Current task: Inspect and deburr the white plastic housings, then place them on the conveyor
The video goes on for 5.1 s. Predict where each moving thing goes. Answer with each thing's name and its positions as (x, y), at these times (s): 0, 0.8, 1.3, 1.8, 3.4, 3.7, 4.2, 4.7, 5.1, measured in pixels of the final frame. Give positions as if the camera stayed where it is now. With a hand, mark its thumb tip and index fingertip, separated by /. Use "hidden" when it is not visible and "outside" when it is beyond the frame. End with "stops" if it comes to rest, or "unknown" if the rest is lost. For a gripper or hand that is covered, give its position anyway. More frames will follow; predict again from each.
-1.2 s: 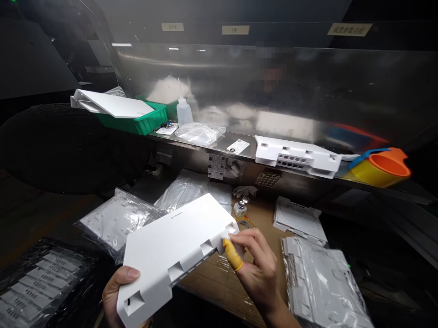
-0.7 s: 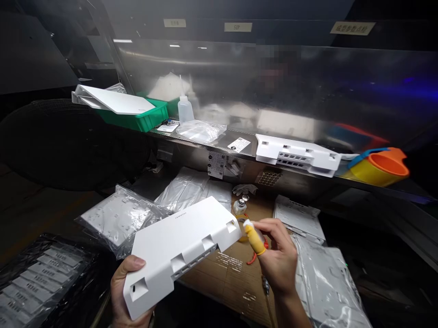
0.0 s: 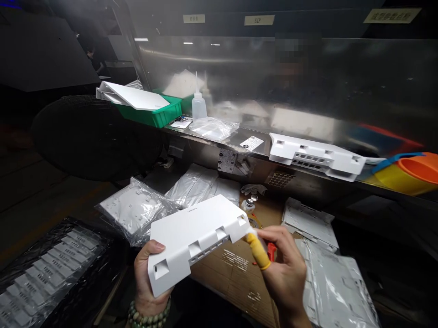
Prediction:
white plastic housing: (197, 238) (203, 234) (208, 236) hidden (209, 239) (213, 242) (223, 239) (232, 241) (217, 226)
small white wiping pad: (249, 233) (201, 256) (226, 244) (213, 258) (267, 225) (269, 230) (285, 231) (293, 238) (276, 224)
left hand: (166, 246)/(170, 221) (178, 245)/(183, 220) (177, 241)/(186, 220) unknown
right hand: (253, 238)/(255, 234) (210, 260)/(208, 260) (232, 254)/(231, 250) (218, 266)/(215, 258) (265, 226)/(259, 219) (270, 232)/(264, 225) (292, 231)/(277, 230) (300, 233)/(280, 249) (273, 238)/(276, 224)

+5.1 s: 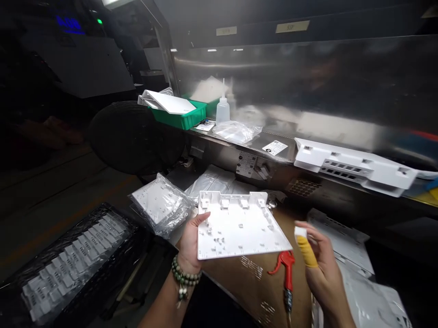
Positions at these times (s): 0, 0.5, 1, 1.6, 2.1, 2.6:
white plastic housing: (238, 226) (232, 221) (219, 219) (214, 227) (215, 248) (220, 254)
small white wiping pad: (300, 232) (219, 261) (281, 237) (273, 236) (276, 215) (251, 228)
left hand: (214, 215)/(232, 204) (220, 212)/(238, 205) (196, 214)/(213, 198) (186, 221)/(201, 203) (188, 247)/(195, 227) (217, 245)/(212, 217)
right hand: (297, 246)/(299, 233) (226, 264)/(217, 257) (285, 245)/(278, 237) (283, 242)/(274, 237) (286, 221)/(276, 216) (262, 237)/(255, 230)

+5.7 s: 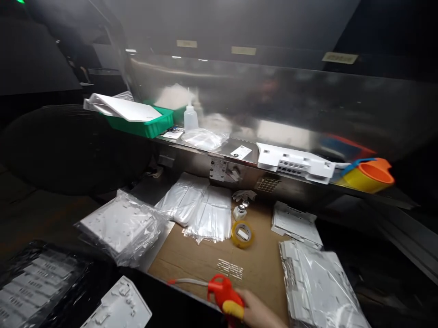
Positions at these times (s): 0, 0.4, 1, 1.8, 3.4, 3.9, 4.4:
white plastic housing: hidden (181, 294) (268, 277) (275, 282) hidden hidden (147, 217)
red air blow gun: (223, 291) (266, 254) hidden hidden (258, 249) hidden hidden
clear plastic bag: (214, 214) (214, 214) (214, 214) (215, 218) (240, 257) (219, 253) (126, 231)
right hand: (230, 293)/(230, 298) (264, 258)/(265, 253) (305, 290)/(287, 278) (312, 295)/(294, 285) unknown

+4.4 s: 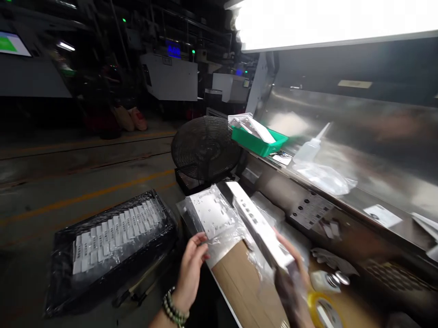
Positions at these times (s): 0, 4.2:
white plastic housing: (259, 232) (134, 216)
clear plastic bag: (259, 241) (123, 208)
stack of bagged white housings: (212, 215) (133, 222)
left hand: (207, 246)/(209, 238) (131, 200)/(142, 203)
right hand: (274, 257)/(274, 235) (157, 204)/(165, 204)

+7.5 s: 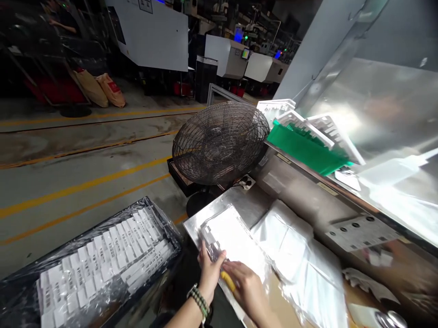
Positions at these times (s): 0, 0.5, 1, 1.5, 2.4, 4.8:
stack of bagged white housings: (233, 246) (235, 255) (228, 267) (148, 259) (82, 314) hidden
right hand: (229, 276)/(222, 267) (237, 228)/(244, 230) (236, 264)/(238, 241) (154, 285)/(160, 260) (174, 273)/(179, 264) unknown

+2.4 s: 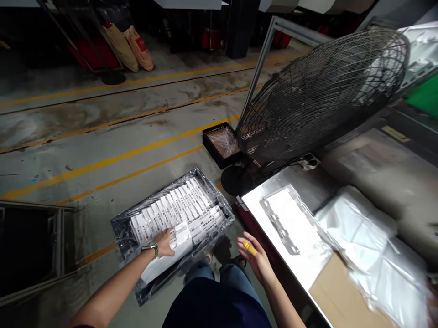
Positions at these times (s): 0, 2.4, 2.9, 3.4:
brown cardboard sheet with printed text: hidden (294, 317) (218, 306) (166, 222)
left hand: (176, 243)/(175, 235) (282, 314)/(276, 309) unknown

